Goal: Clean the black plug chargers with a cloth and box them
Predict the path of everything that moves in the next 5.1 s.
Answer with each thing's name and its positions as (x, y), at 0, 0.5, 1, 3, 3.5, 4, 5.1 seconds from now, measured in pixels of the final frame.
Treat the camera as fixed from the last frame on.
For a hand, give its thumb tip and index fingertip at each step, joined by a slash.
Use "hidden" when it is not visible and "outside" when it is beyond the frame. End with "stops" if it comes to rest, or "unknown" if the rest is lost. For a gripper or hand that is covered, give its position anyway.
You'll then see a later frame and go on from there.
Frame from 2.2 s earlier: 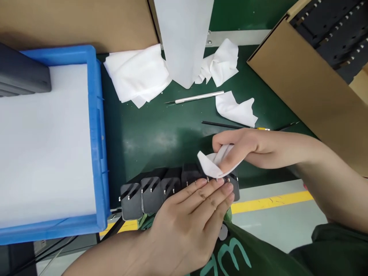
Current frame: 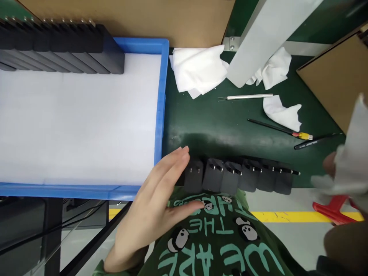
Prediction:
white wiping cloth: hidden (213, 190) (356, 171) (249, 149) stops
black plug charger: (213, 175) (213, 175) (213, 175) hidden (225, 225) (229, 226) (237, 228)
black tweezers: (316, 141) (316, 141) hidden outside outside outside outside
left hand: (197, 201)/(188, 157) (207, 184)/(219, 161) (208, 186)/(216, 160) unknown

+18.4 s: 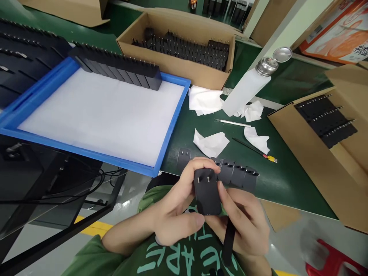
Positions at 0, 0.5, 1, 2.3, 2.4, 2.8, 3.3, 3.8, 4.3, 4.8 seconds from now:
black plug charger: (207, 192) (200, 192) (198, 191) (198, 191) (199, 190) (210, 181) (206, 184) (206, 199) (202, 207) (209, 198)
black tweezers: (229, 238) (221, 240) (217, 239) (218, 238) (218, 238) (228, 216) (256, 226) (255, 228) (285, 237) (232, 218)
left hand: (209, 221)/(217, 173) (199, 224)/(212, 175) (196, 220)/(209, 173) (190, 222)/(207, 174) (202, 224)/(209, 171) (197, 211)/(223, 156) (214, 204)/(220, 160) (207, 219)/(224, 159) (200, 228)/(219, 165) (204, 226)/(225, 162)
right hand: (210, 203)/(224, 187) (205, 202)/(213, 187) (204, 204)/(210, 188) (205, 202)/(212, 187) (205, 202)/(212, 185) (210, 190)/(221, 174) (228, 204)/(229, 179) (235, 197)/(216, 181) (253, 202)/(239, 211) (207, 210)/(216, 178)

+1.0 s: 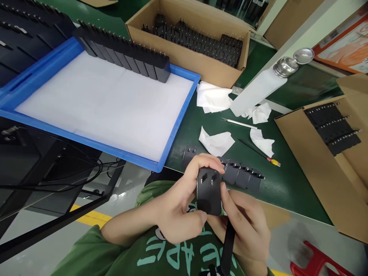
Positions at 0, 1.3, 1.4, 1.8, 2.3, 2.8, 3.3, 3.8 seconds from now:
black plug charger: (209, 191) (209, 191) (210, 189) (221, 181) (217, 184) (216, 199) (211, 207) (220, 198)
black tweezers: (229, 241) (229, 240) (229, 240) (238, 218) (270, 231) (268, 233) (298, 243) (244, 220)
left hand: (207, 220)/(224, 173) (200, 222)/(221, 174) (213, 225)/(223, 172) (208, 211)/(239, 156) (223, 205)/(235, 160) (214, 219)/(237, 160) (206, 227)/(231, 166) (211, 225)/(238, 163)
right hand: (212, 203)/(225, 189) (211, 202)/(225, 187) (212, 201)/(225, 186) (217, 190)/(234, 175) (238, 206)/(242, 181) (244, 199)/(229, 182) (262, 205)/(250, 214) (215, 210)/(229, 179)

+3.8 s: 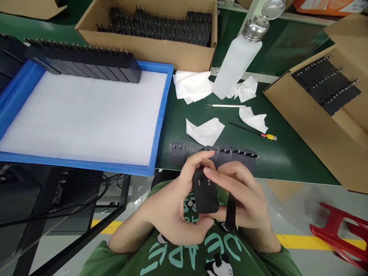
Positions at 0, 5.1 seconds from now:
black plug charger: (205, 191) (187, 146)
left hand: (204, 219)/(217, 151) (177, 164)/(172, 135)

